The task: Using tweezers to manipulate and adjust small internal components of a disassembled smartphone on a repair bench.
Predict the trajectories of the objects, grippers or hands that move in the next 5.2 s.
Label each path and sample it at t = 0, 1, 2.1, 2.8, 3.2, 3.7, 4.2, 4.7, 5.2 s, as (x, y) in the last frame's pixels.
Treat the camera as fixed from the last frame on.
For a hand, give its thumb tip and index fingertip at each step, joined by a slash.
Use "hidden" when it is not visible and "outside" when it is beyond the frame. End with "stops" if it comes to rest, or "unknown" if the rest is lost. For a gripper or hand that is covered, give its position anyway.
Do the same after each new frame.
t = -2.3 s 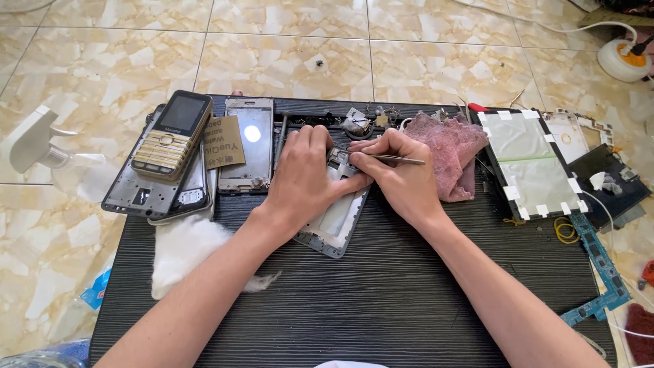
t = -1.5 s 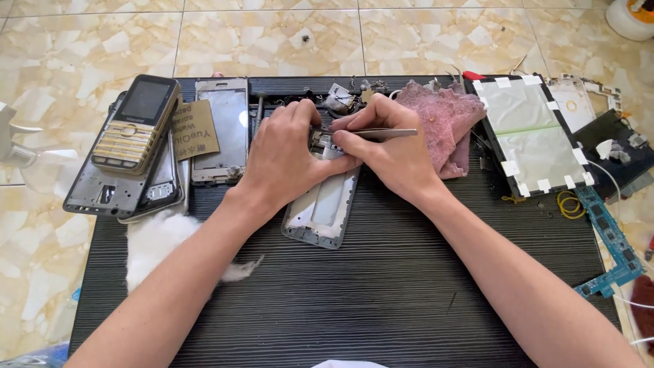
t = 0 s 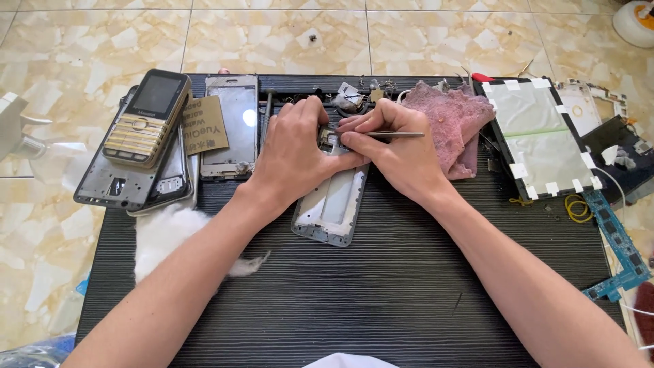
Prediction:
metal tweezers: (379, 134) (380, 133) (380, 131) (382, 130) (388, 137) (389, 148) (386, 162) stops
right hand: (341, 139)/(357, 136) (342, 137)/(358, 135) (344, 134)/(358, 131) (345, 133)/(361, 125) (362, 128)/(366, 121) (388, 139)/(373, 127) (395, 147)/(380, 146) (416, 129)/(390, 124) (448, 83)/(414, 82)

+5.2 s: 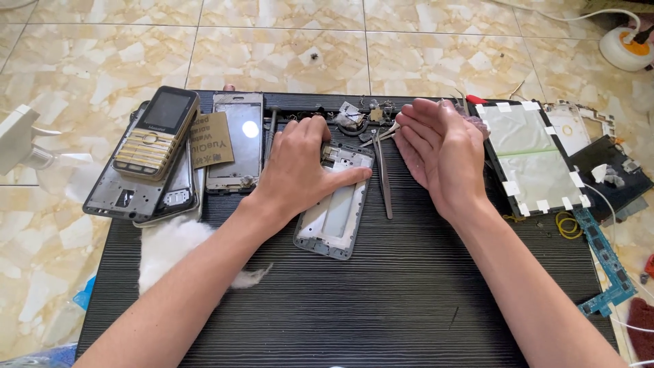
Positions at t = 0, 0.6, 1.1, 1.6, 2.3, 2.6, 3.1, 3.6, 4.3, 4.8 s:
left hand: (370, 176)/(327, 143) (370, 175)/(328, 144) (367, 164)/(328, 144) (365, 161)/(329, 145) (355, 154)/(332, 137) (348, 151)/(335, 128) (329, 137)/(334, 125) (337, 141)/(334, 123) (327, 140)/(336, 124) (316, 120)/(327, 111)
right hand: (443, 106)/(411, 104) (455, 93)/(411, 88) (449, 89)/(408, 84) (450, 86)/(408, 82) (454, 78)/(409, 77) (453, 78)/(411, 76) (456, 80)/(411, 77) (457, 78)/(412, 76) (463, 77)/(417, 73) (457, 79)/(414, 75)

